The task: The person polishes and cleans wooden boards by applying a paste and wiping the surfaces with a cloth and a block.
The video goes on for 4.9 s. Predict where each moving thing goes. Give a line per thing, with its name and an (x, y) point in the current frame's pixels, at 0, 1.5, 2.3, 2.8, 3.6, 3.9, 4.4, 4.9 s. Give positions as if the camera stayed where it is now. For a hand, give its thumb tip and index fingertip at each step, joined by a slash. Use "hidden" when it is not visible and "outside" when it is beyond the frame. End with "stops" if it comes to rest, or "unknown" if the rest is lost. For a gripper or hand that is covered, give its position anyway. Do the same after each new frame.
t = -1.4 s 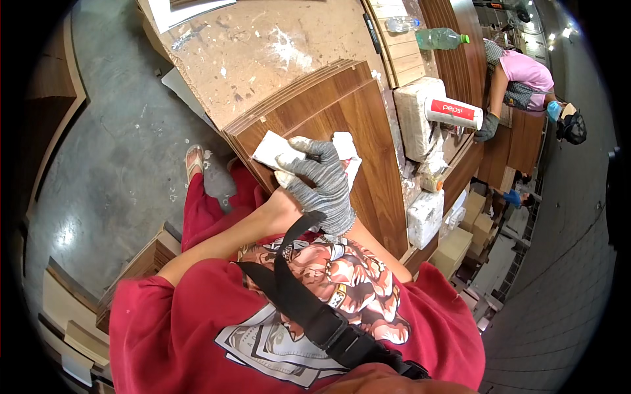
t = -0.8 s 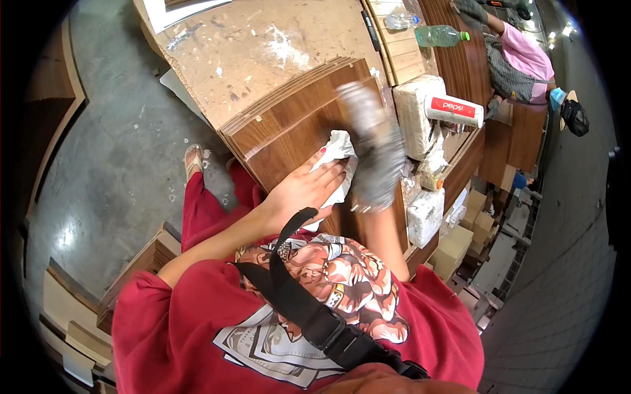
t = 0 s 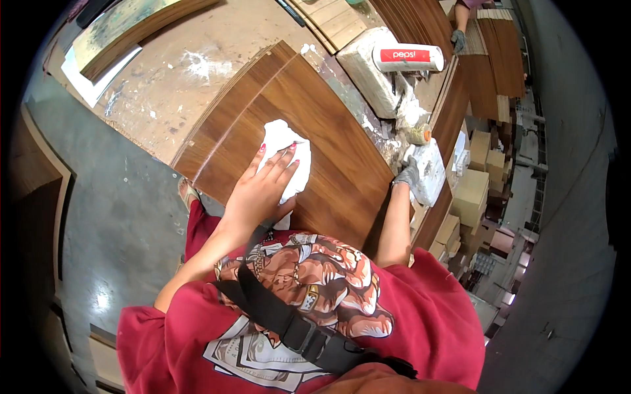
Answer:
white wiping cloth: (288, 158) (270, 90) (241, 111) (211, 145) (310, 147) (236, 170) (270, 85) (268, 94)
small white sanding block: (408, 154) (382, 153) stops
left hand: (293, 195)/(296, 162) (219, 197)/(220, 218) (231, 194)/(231, 212) (229, 199)/(232, 187) (251, 215)/(243, 226) (238, 202)/(230, 214) (244, 201)/(241, 221) (244, 201)/(239, 223)
right hand: (410, 149)/(410, 147) (266, 104)/(278, 74) (229, 131)/(234, 99) (206, 187)/(202, 154) (313, 155)/(317, 131) (242, 188)/(239, 157) (272, 92)/(282, 66) (259, 104)/(258, 83)

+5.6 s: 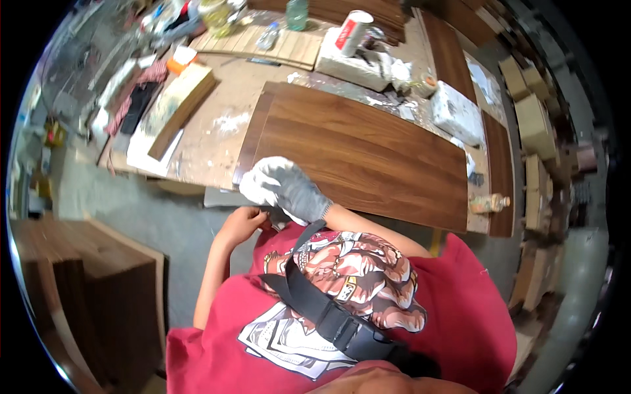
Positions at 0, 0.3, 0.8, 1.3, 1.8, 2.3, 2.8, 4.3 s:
white wiping cloth: (264, 180) (359, 164) (310, 129) (473, 185) (477, 181) (480, 198) (495, 211) (500, 180)
plastic bottle with orange cap: (488, 204) (488, 204) (488, 204) (488, 204) (486, 196) (486, 205) (534, 226) (532, 195)
left hand: (266, 214)/(265, 225) (264, 201)/(259, 213) (273, 110)/(275, 102) (239, 112)/(226, 98) (232, 119)/(222, 106) (230, 123)/(221, 111) (231, 125)/(221, 111) (232, 111)/(223, 100)
right hand: (274, 191)/(265, 179) (366, 171)/(362, 157) (302, 141)/(306, 128) (473, 185)/(478, 177) (479, 177)/(488, 170) (485, 189)/(491, 185) (499, 203)/(504, 204) (501, 178)/(509, 172)

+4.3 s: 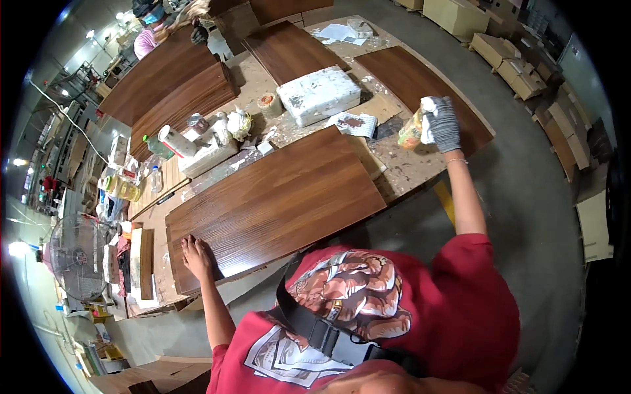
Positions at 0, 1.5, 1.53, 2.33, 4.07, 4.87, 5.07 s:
white wiping cloth: (429, 116) (367, 146) (369, 145) (397, 167) (366, 158) (245, 199) (251, 245)
plastic bottle with orange cap: (413, 130) (467, 168) stops
left hand: (198, 242)/(189, 238) (343, 392)/(380, 378) (352, 390)/(389, 378) (425, 377)/(435, 361) (286, 356)/(297, 345) (285, 288)/(295, 292) (286, 284)/(296, 287)
right hand: (427, 113)/(430, 100) (353, 146)/(352, 139) (357, 147)/(356, 140) (392, 163)/(398, 164) (367, 148)/(359, 147) (243, 209)/(242, 201) (257, 266)/(242, 255)

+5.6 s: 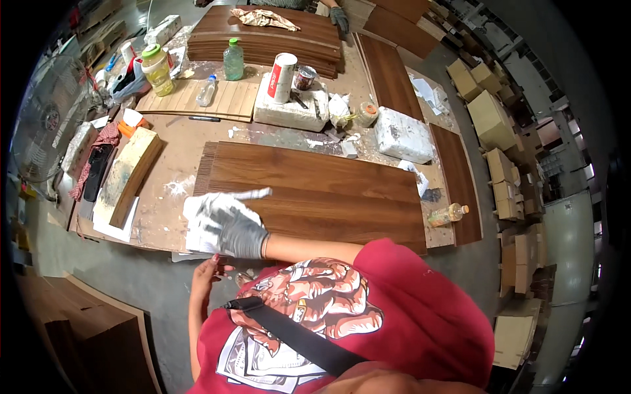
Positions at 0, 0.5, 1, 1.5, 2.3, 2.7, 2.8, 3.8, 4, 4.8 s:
white wiping cloth: (210, 219) (225, 204) (265, 207) (258, 221) (210, 203) (216, 214) (219, 240) (297, 165) (196, 233) (214, 229)
left hand: (215, 257)/(223, 264) (171, 245)/(180, 245) (214, 240)/(207, 220) (252, 241)/(249, 224) (203, 263)/(209, 273) (203, 256)/(207, 264) (201, 255)/(207, 262) (152, 229)/(171, 240) (149, 217)/(168, 226) (163, 237)/(178, 255)
right hand: (217, 244)/(203, 225) (231, 231)/(219, 214) (260, 227)/(250, 216) (266, 238)/(267, 198) (220, 216)/(204, 202) (227, 223)/(211, 212) (233, 250)/(213, 241) (293, 173)/(294, 163) (203, 245)/(190, 235) (231, 241)/(215, 228)

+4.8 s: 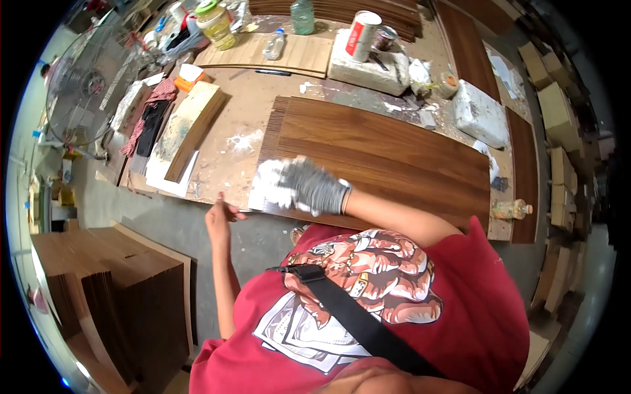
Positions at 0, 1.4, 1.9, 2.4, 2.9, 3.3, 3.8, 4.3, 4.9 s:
white wiping cloth: (272, 184) (457, 125) (469, 151) (351, 122) (248, 182) (337, 123) (360, 152) (395, 154) (381, 144)
left hand: (218, 195)/(234, 211) (261, 119)/(248, 103) (236, 208)/(219, 192) (236, 212)/(225, 198) (229, 195)/(214, 182) (199, 181)/(204, 159) (245, 121)/(250, 108) (275, 128)/(265, 108) (318, 171)/(307, 144)
right hand: (290, 196)/(273, 183) (448, 120)/(454, 116) (466, 140)/(478, 134) (349, 131)/(350, 110) (246, 193)/(234, 179) (328, 126)/(324, 115) (345, 157)/(343, 144) (388, 150)/(388, 141) (373, 141)/(374, 133)

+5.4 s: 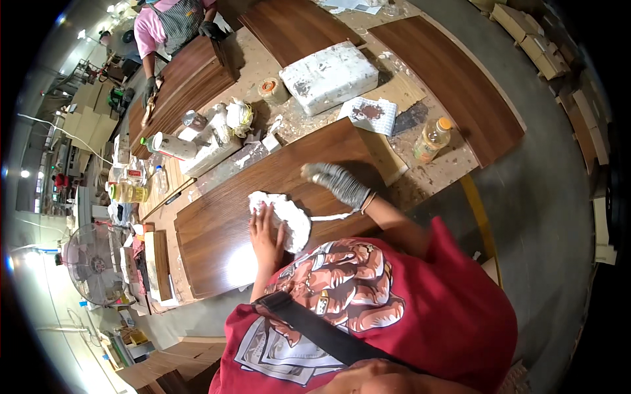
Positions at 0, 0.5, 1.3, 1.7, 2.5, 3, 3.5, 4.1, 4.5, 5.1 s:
white wiping cloth: (283, 219) (225, 243) (247, 221) (237, 196) (249, 247) (249, 247) (263, 227) (264, 222) (263, 220) (263, 215)
small white sanding block: (270, 143) (267, 150) (340, 107) (376, 111) (218, 212) (224, 223) (220, 190) (222, 191) (218, 188) (232, 174)
left hand: (283, 225)/(271, 206) (229, 244)/(214, 236) (262, 217)/(245, 205) (247, 190)/(240, 187) (196, 207)/(197, 197) (169, 186)/(176, 181) (272, 237)/(281, 242) (277, 235)/(274, 225) (273, 231)/(272, 222) (272, 227)/(272, 218)
right hand: (313, 179)/(305, 170) (277, 154)/(279, 146) (350, 103)/(351, 96) (398, 106)/(383, 104) (244, 188)/(239, 190) (248, 201)/(241, 202) (237, 163)/(231, 169) (230, 183)/(235, 175) (225, 180)/(231, 174) (241, 167)/(251, 161)

